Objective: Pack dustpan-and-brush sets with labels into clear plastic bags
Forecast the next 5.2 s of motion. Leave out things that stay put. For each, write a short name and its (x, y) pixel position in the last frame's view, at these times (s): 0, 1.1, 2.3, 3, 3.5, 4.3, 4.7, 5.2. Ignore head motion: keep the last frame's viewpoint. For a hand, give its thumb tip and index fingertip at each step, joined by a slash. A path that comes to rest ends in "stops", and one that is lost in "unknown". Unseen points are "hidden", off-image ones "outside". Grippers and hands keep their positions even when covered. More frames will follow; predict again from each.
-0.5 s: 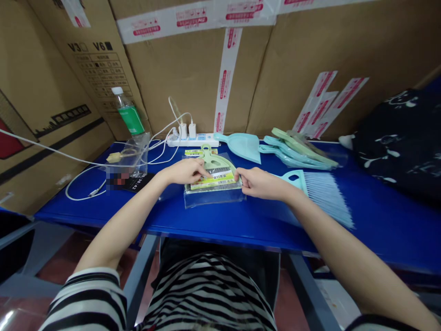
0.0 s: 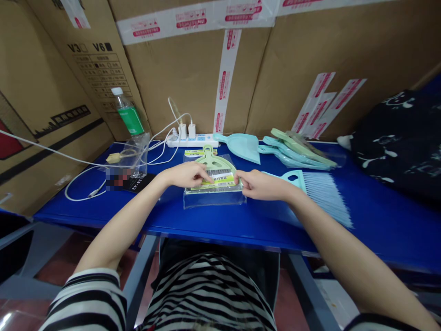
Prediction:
yellow printed label: (215, 182) (216, 182) (217, 182) (213, 184) (213, 185) (213, 183) (213, 185) (213, 191)
left hand: (197, 180)/(215, 185) (210, 195)/(214, 196) (212, 187)/(209, 191) (211, 183)/(207, 186) (201, 182)/(203, 187) (197, 180)/(199, 186) (199, 179)/(203, 186) (212, 191)/(202, 185)
right hand: (245, 190)/(234, 188) (223, 186)/(223, 188) (225, 180)/(225, 186) (217, 185)/(219, 189) (222, 182)/(221, 188) (226, 180)/(224, 185) (227, 181)/(223, 184) (220, 186)/(218, 184)

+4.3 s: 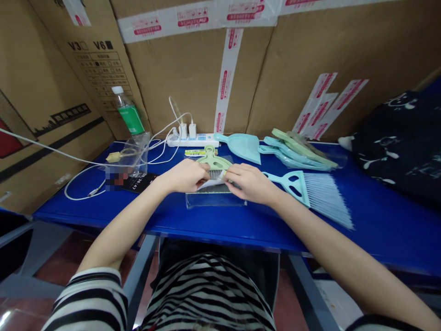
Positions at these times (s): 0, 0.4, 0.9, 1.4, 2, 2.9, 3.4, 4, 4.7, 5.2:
left hand: (197, 180)/(200, 186) (199, 179)/(203, 186) (213, 191)/(203, 185) (209, 187)/(202, 186) (198, 196)/(202, 184) (202, 180)/(204, 187) (203, 193)/(202, 188) (194, 186)/(199, 175) (182, 194)/(186, 188) (180, 189)/(186, 192)
right hand: (226, 181)/(224, 186) (228, 181)/(223, 184) (221, 186)/(219, 184) (223, 184)/(220, 184) (214, 183)/(215, 184) (215, 182)/(215, 189) (210, 185)/(215, 187) (218, 186)/(221, 184) (231, 183)/(229, 188) (240, 195)/(241, 192)

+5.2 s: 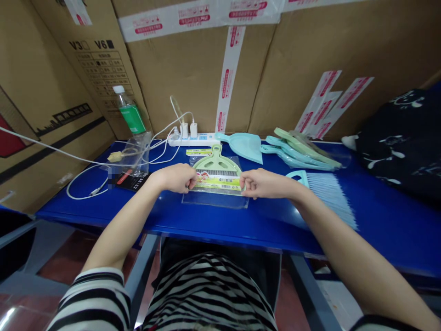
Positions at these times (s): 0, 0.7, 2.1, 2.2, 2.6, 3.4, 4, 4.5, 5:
left hand: (182, 189)/(187, 192) (187, 192)/(200, 195) (199, 185)/(205, 181) (202, 191)/(202, 187) (204, 182)/(199, 186) (199, 181)/(201, 182) (193, 175)/(203, 173) (192, 181)/(202, 184) (192, 181)/(202, 185)
right hand: (242, 195)/(243, 191) (249, 192)/(252, 193) (246, 196)/(252, 197) (243, 196)/(251, 196) (243, 187)/(256, 189) (247, 187)/(250, 186) (250, 185)/(247, 183) (246, 183)/(235, 180) (237, 185)/(239, 187)

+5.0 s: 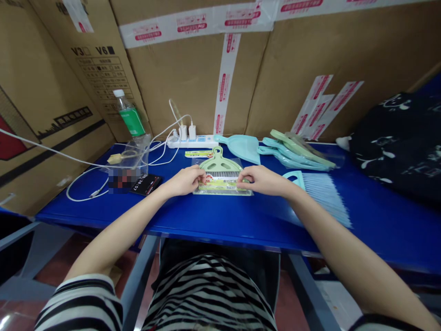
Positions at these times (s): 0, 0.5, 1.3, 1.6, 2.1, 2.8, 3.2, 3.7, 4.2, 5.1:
left hand: (191, 182)/(201, 186) (193, 181)/(203, 184) (205, 184)/(219, 186) (203, 185)/(219, 186) (202, 183)/(213, 186) (183, 176)/(196, 184) (204, 179)/(199, 181) (206, 188)/(215, 188) (204, 187)/(215, 187) (188, 178)/(195, 184)
right hand: (236, 185)/(237, 188) (239, 183)/(244, 188) (244, 179)/(241, 180) (228, 186)/(223, 191) (237, 184)/(224, 188) (256, 179)/(243, 188) (246, 179)/(246, 188) (235, 186)/(231, 192) (239, 186)/(235, 194) (256, 182)/(251, 191)

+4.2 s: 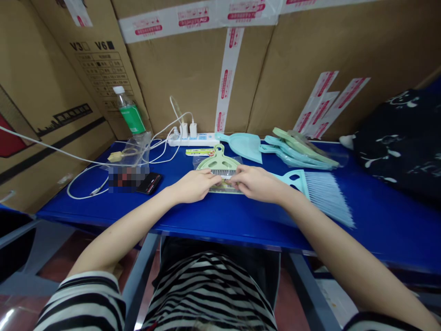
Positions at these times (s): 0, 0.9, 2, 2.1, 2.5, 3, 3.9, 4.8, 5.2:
left hand: (205, 185)/(216, 186) (189, 176)/(195, 182) (205, 184)/(217, 184) (205, 184)/(216, 184) (205, 183)/(215, 185) (200, 177)/(209, 184) (209, 180)/(211, 182) (205, 185)/(212, 188) (191, 176)/(193, 184)
right hand: (240, 184)/(236, 193) (257, 180)/(252, 190) (238, 185)/(220, 188) (238, 184)/(220, 187) (238, 183)/(221, 186) (250, 179)/(234, 187) (243, 176)/(233, 180) (240, 181)/(232, 188) (253, 177)/(249, 186)

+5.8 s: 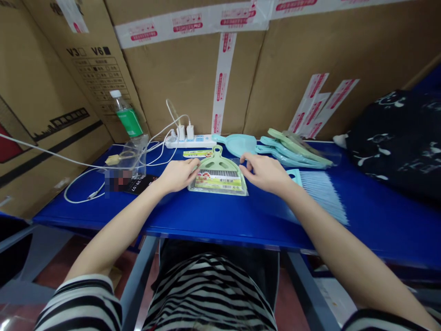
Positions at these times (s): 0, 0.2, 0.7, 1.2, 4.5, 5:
green dustpan-and-brush set in clear bag: (218, 174) (219, 173) (220, 168) (223, 164) hidden (295, 137)
yellow printed label: (218, 182) (220, 182) (227, 175) (231, 166) hidden hidden
left hand: (196, 171)/(196, 170) (193, 176)/(194, 174) (205, 188)/(203, 189) (205, 182)/(205, 181) (204, 183)/(205, 185) (204, 184)/(205, 186)
right hand: (240, 169)/(239, 171) (233, 174)/(245, 182) (233, 164)/(233, 157) (238, 159)/(236, 152) unknown

